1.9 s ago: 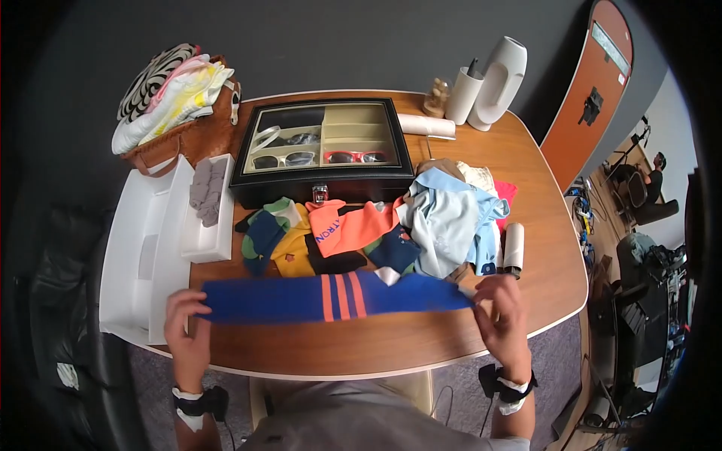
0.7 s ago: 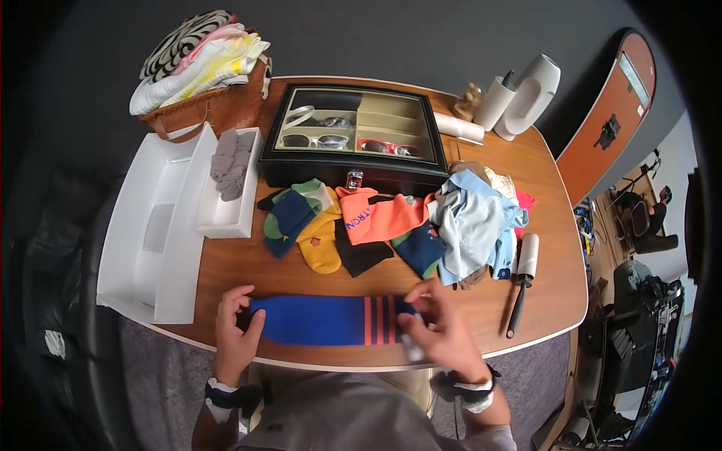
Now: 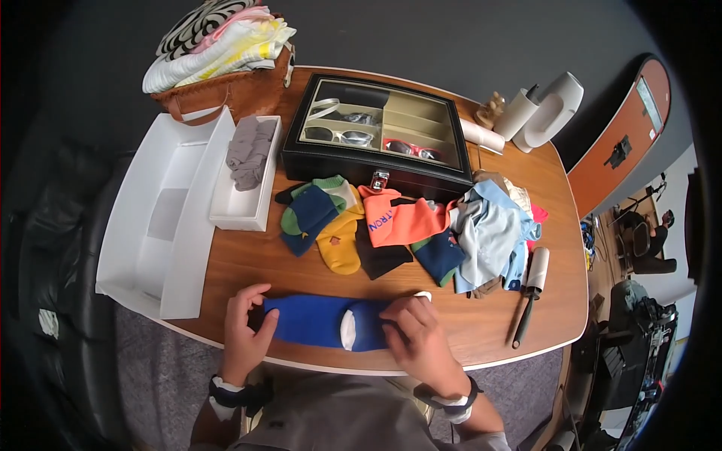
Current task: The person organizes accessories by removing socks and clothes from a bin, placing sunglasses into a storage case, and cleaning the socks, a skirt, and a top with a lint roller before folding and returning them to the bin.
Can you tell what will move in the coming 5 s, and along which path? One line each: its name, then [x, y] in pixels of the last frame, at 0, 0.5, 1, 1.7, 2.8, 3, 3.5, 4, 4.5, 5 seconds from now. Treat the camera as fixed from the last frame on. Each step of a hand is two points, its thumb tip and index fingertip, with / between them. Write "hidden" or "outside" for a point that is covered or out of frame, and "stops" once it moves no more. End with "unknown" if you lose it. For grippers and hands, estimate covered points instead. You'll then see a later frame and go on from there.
blue sock with coral stripes: [336, 322] [346, 325] [349, 330] [345, 326] [386, 344] [387, 343] [379, 334] [178, 311] [143, 274] [154, 291]
left hand: [275, 315]/[266, 288] [274, 313]/[267, 289] [274, 312]/[267, 288] [270, 311]/[259, 286] [367, 331]/[357, 312] [369, 331]/[363, 309] [352, 337]/[350, 316] [153, 302]/[144, 278] [130, 271]/[128, 256] [148, 286]/[149, 277]
right hand: [391, 326]/[390, 310] [423, 308]/[427, 294] [424, 325]/[435, 317] [360, 370]/[356, 345] [410, 339]/[431, 322] [408, 343]/[421, 323] [415, 350]/[416, 336] [243, 323]/[242, 302] [169, 266]/[174, 265] [156, 276]/[157, 272]

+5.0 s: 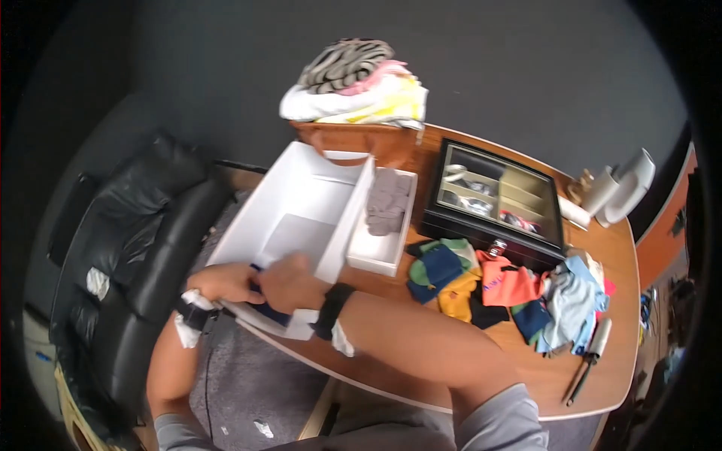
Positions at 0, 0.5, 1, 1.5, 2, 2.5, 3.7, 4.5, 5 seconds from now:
coral PATRONAGE sock: [508, 285] [508, 285] [503, 285] [524, 284] [528, 355] [479, 342] [471, 378] [475, 369] [475, 369]
left hand: [262, 301]/[260, 292] [370, 386]/[383, 368] [433, 390]/[445, 375] [475, 361]/[480, 318] [485, 357]/[491, 343] [407, 325]/[419, 325] [409, 354]/[423, 330] [403, 350]/[406, 320] [413, 359]/[415, 335]
right hand: [276, 294]/[276, 291] [506, 269]/[507, 263] [536, 291]/[532, 283] [548, 297]/[547, 289] [573, 347]/[573, 343] [555, 361]/[554, 361] [550, 388]/[550, 385] [567, 364]/[575, 353] [559, 380]/[563, 368]

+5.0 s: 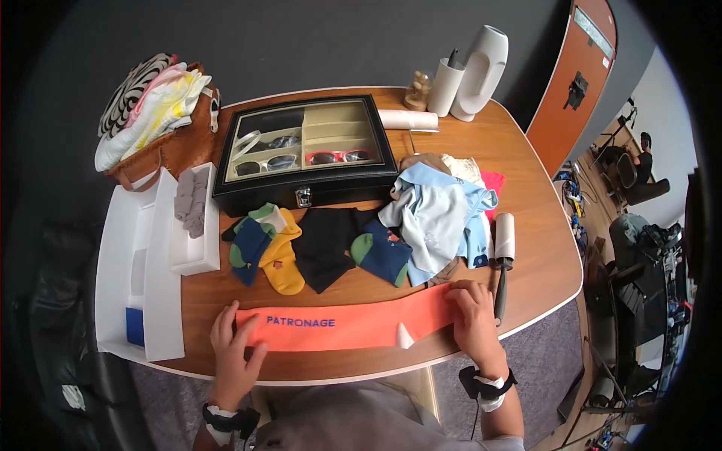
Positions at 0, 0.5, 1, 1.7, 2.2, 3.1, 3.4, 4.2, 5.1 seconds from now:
lint roller with black handle: [504, 259] [502, 260] [320, 352] [251, 363] [285, 359] [396, 347] [438, 339] [386, 344] [289, 361]
left hand: [261, 343]/[251, 319] [240, 332]/[234, 315] [231, 332]/[221, 315] [232, 332]/[223, 311] [239, 335]/[234, 315] [251, 340]/[250, 325] unknown
right hand: [461, 306]/[457, 292] [497, 284]/[501, 292] [322, 393]/[319, 387] [254, 391]/[274, 400] [285, 386]/[302, 399] [391, 374]/[402, 388] [431, 365]/[434, 376] [381, 373]/[379, 380] [288, 387]/[305, 399]

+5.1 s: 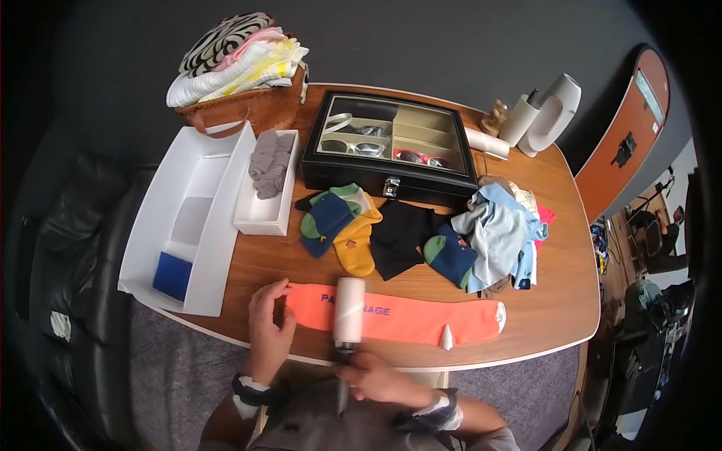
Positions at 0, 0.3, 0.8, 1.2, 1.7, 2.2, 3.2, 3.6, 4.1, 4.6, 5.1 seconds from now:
coral PATRONAGE sock: [396, 318] [396, 318] [396, 318] [396, 318] [396, 318] [396, 318] [396, 318] [396, 318] [396, 318] [397, 320] [407, 294]
lint roller with black handle: [346, 341] [397, 343] [486, 347] [519, 341] [374, 348] [325, 337] [497, 343] [534, 318] [543, 297] [547, 293] [547, 293]
left hand: [287, 310]/[285, 282] [285, 310]/[285, 284] [286, 311]/[288, 285] [289, 310]/[289, 286] [290, 309]/[288, 284] [291, 306]/[277, 276] [292, 307]/[284, 281] [292, 307]/[287, 282] [295, 296]/[294, 274] [293, 289]/[292, 281] [278, 289]/[278, 282]
right hand: [333, 367]/[343, 382] [381, 369]/[386, 381] [466, 370]/[461, 376] [498, 360]/[491, 370] [365, 378]/[366, 380] [316, 366]/[330, 380] [475, 365]/[470, 373] [515, 332]/[509, 343] [539, 308]/[539, 319] [507, 303]/[508, 299] [533, 310]/[535, 306]

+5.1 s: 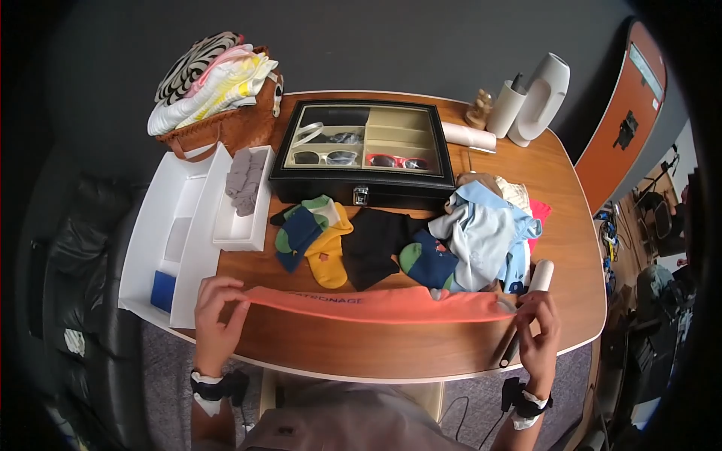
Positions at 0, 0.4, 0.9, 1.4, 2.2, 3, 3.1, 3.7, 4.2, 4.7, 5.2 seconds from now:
coral PATRONAGE sock: [381, 306] [378, 324] stops
lint roller with black handle: [534, 298] [534, 298] [533, 307] [534, 305] [258, 346] [360, 348] [383, 346] [464, 346] [428, 343] [267, 347] [310, 347]
left hand: [247, 304]/[246, 299] [266, 318]/[263, 306] [261, 310]/[256, 296] [260, 309]/[258, 295] [258, 312]/[244, 285] [262, 315]/[263, 304] [262, 315]/[263, 304] [263, 316]/[263, 306] [262, 315]/[263, 304] [258, 315]/[241, 279] [261, 316]/[266, 305]
right hand: [519, 321]/[520, 316] [487, 331]/[488, 326] [523, 316]/[529, 327] [527, 314]/[525, 323] [267, 364]/[267, 378] [364, 361]/[356, 374] [386, 359]/[376, 372] [461, 358]/[446, 369] [408, 367]/[408, 367] [274, 372]/[287, 374] [312, 371]/[320, 385]

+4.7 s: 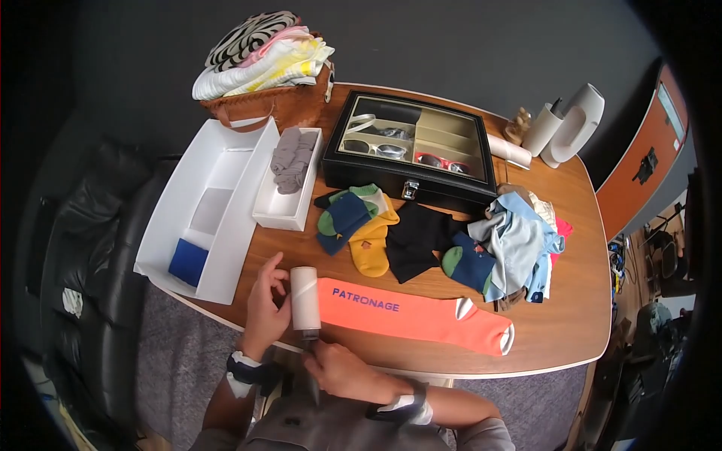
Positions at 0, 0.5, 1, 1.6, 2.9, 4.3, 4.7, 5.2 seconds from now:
lint roller with black handle: [307, 328] [355, 331] [427, 343] [503, 355] [385, 338] [555, 324] [558, 310] [561, 307]
left hand: [292, 295]/[281, 256] [296, 296]/[304, 286] [302, 297]/[305, 286] [301, 297]/[305, 286] [299, 298]/[304, 281] [301, 297]/[304, 277] [306, 295]/[305, 276] [306, 299]/[300, 286]
right hand: [304, 356]/[314, 359] [345, 357]/[349, 373] [414, 365]/[410, 380] [487, 370]/[477, 379] [373, 361]/[371, 374] [542, 334]/[533, 347] [552, 321]/[549, 334] [516, 326]/[521, 320]

